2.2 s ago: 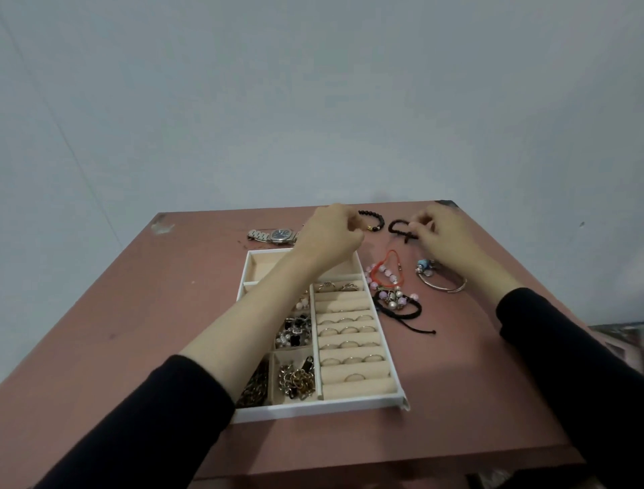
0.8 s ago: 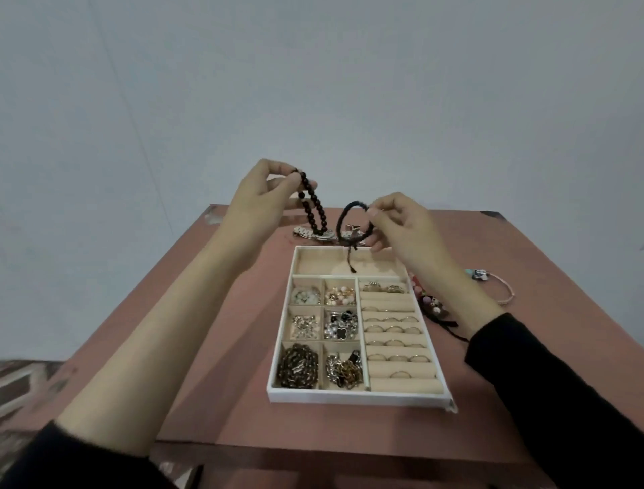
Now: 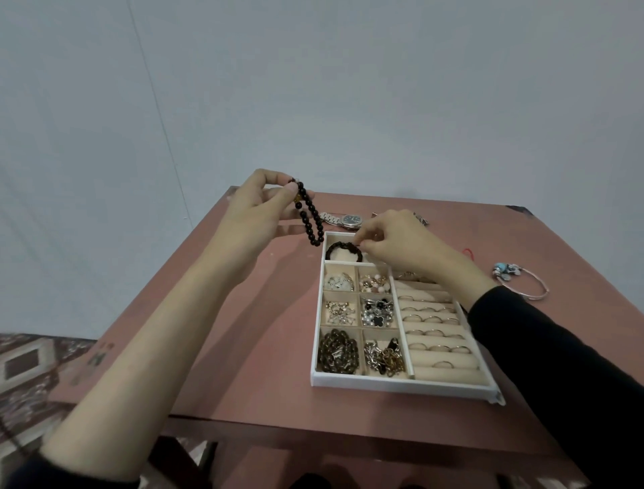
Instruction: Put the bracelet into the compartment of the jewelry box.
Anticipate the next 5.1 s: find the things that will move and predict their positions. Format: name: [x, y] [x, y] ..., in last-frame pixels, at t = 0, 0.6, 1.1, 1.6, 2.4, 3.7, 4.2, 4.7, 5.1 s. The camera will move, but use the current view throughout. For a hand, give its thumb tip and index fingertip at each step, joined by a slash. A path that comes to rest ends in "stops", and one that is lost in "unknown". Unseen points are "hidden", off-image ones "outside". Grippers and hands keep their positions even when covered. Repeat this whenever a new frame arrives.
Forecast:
black beaded bracelet: [309, 214] [346, 268] [341, 304] [345, 305] [343, 313] [338, 310] stops
black cord bracelet: hidden hidden hidden hidden hidden [515, 248] [476, 210] [367, 246] [356, 249]
silver bangle with blue charms: [520, 280] [520, 280] [520, 280] [520, 280] [520, 280] [533, 249] [494, 224] [416, 202] [377, 217]
left hand: [293, 181]/[296, 183] [345, 231]/[347, 235] [349, 289]/[351, 288] [357, 304]/[353, 296] [336, 306]/[365, 299] [512, 231]/[502, 234] [458, 189]/[465, 194] [364, 224]/[360, 232] [344, 234]/[342, 235]
right hand: [363, 241]/[347, 246] [402, 244]/[383, 237] [420, 246]/[401, 239] [416, 248]/[397, 242] [416, 249]/[397, 243] [566, 234]/[558, 241] [521, 210]/[514, 214] [441, 191]/[437, 193] [398, 207]/[393, 210]

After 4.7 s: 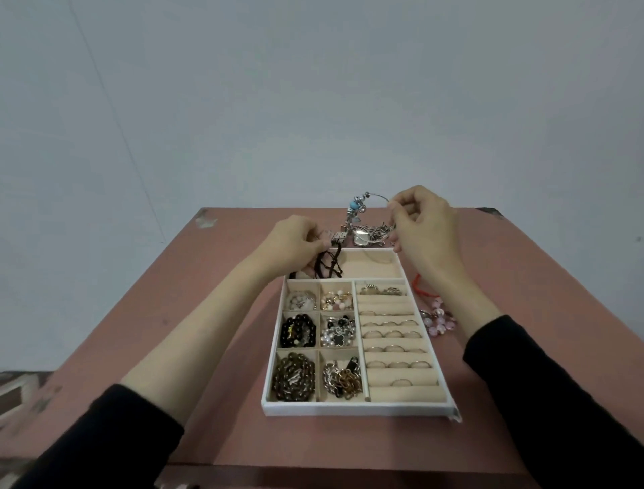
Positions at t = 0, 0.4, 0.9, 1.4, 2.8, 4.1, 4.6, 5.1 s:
black cord bracelet: [328, 261] [319, 265] stops
silver bangle with blue charms: [370, 215] [336, 232] [316, 261] [310, 262] [303, 263] stops
pink beaded bracelet: [438, 319] [438, 319] [438, 319] [438, 319] [451, 313] [321, 251] [319, 266] [321, 266]
red string bracelet: [421, 287] [421, 287] [421, 287] [421, 287] [454, 253] [378, 217] [313, 214] [323, 257]
left hand: [326, 239]/[323, 247] [308, 250]/[307, 251] [283, 232]/[294, 230] [283, 238]/[297, 232] [458, 310]/[447, 291] [320, 233]/[317, 236] [316, 250]/[311, 247] [294, 242]/[305, 243]
right hand: [396, 201]/[389, 205] [358, 220]/[351, 223] [338, 255]/[330, 259] [328, 253]/[330, 262] [461, 244]/[460, 247] [390, 212]/[389, 208] [327, 209]/[324, 204] [347, 257]/[343, 257]

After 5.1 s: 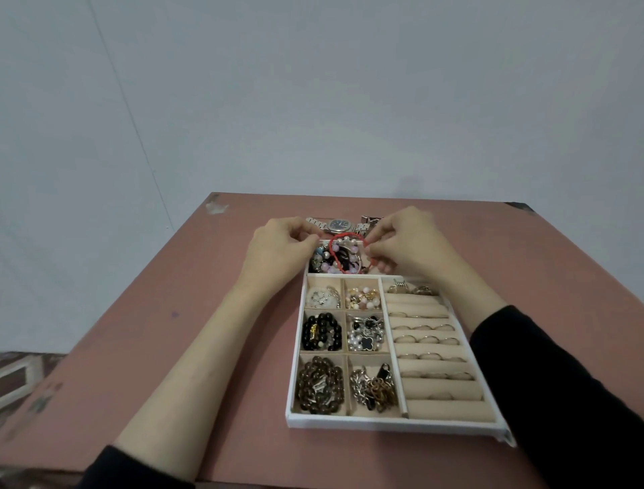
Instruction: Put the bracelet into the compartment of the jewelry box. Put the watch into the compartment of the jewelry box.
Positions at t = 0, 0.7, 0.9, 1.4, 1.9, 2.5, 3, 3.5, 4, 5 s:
red string bracelet: [347, 251] [359, 259] [352, 261] stops
silver link chain: [413, 226] [413, 226] [413, 226] [413, 226] [408, 227] [448, 147] [495, 128] outside [408, 85] [372, 248]
left hand: [315, 233]/[328, 235] [339, 246]/[332, 253] [339, 247]/[332, 250] [332, 221]/[332, 222] [332, 220]/[333, 219] [435, 201]/[422, 168] [434, 99]/[452, 100] outside [388, 144]/[387, 156] [323, 228]/[334, 221]
right hand: [373, 252]/[368, 251] [352, 238]/[345, 230] [353, 249]/[348, 251] [425, 214]/[409, 211] [407, 231]/[414, 232] [467, 92]/[468, 92] [536, 81]/[532, 86] outside outside [376, 211]/[371, 210]

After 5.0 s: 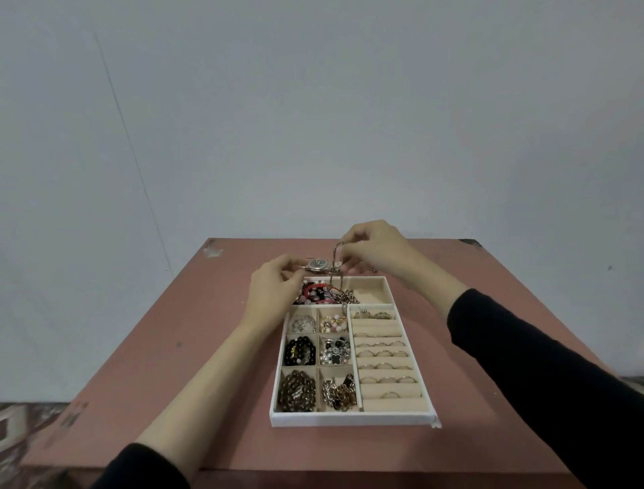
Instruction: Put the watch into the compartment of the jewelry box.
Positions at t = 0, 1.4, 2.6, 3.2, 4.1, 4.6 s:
round dark-dial metal watch: [319, 265] [319, 265] [362, 219] [337, 238] [360, 259] [349, 253]
left hand: [301, 268]/[310, 261] [287, 269]/[290, 260] [352, 234]/[348, 219] [335, 234]/[341, 232] [356, 240]/[347, 259] [332, 228]/[324, 241]
right hand: [342, 253]/[338, 252] [349, 260]/[342, 258] [377, 199]/[378, 207] [347, 234]/[344, 242] [385, 204]/[388, 227] [370, 225]/[379, 237]

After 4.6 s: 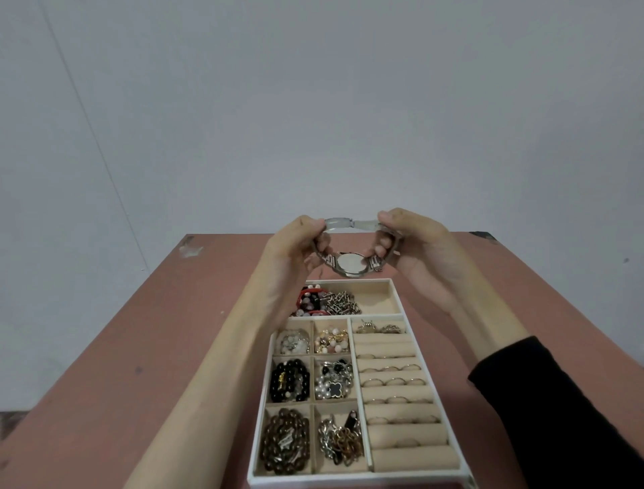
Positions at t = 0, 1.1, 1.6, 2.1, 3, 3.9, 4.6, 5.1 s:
round dark-dial metal watch: [351, 255] [380, 254] [387, 255] [373, 261] [369, 254] [370, 294] stops
square-faced silver watch: [352, 264] [352, 264] [352, 264] [352, 264] [352, 264] [352, 264] [352, 264] [348, 235]
left hand: [329, 223]/[318, 241] [337, 224]/[342, 225] [355, 244]/[350, 222] [376, 271]/[384, 243] [346, 261]/[340, 253] [353, 288]/[349, 284] [333, 255]/[331, 255] [325, 251]/[322, 225]
right hand: [377, 219]/[388, 234] [369, 222]/[368, 234] [385, 217]/[384, 225] [366, 227]/[344, 242] [371, 256]/[373, 247] [381, 283]/[367, 282] [364, 259]/[359, 253] [348, 230]/[350, 235]

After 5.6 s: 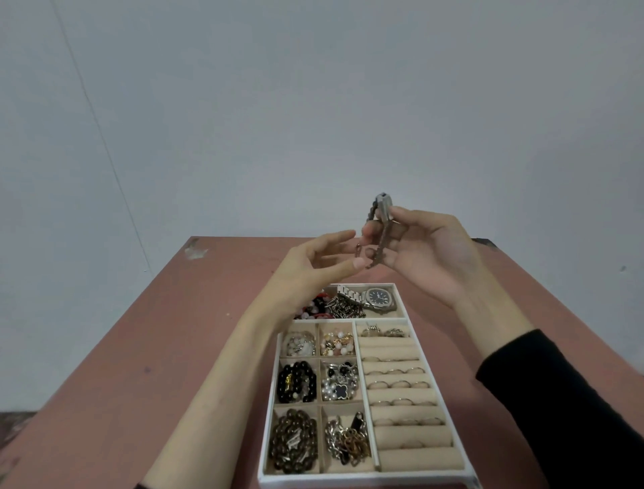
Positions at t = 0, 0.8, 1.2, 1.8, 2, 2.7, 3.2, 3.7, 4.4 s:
square-faced silver watch: [379, 227] [351, 278] [376, 261] [366, 267] [351, 265] [353, 272] [345, 254] [378, 264] [375, 288]
left hand: [368, 261]/[362, 231] [364, 246]/[370, 226] [361, 247]/[362, 263] [350, 242]/[347, 259] [349, 237]/[347, 258] [356, 249]/[358, 265] [337, 238]/[347, 239] [354, 257]/[345, 259] [351, 279]/[354, 278]
right hand: [388, 214]/[375, 215] [358, 229]/[363, 255] [401, 223]/[403, 239] [370, 233]/[371, 242] [363, 239]/[366, 243] [369, 225]/[357, 246] [347, 264]/[349, 256] [369, 276]/[375, 260] [378, 289]/[374, 285]

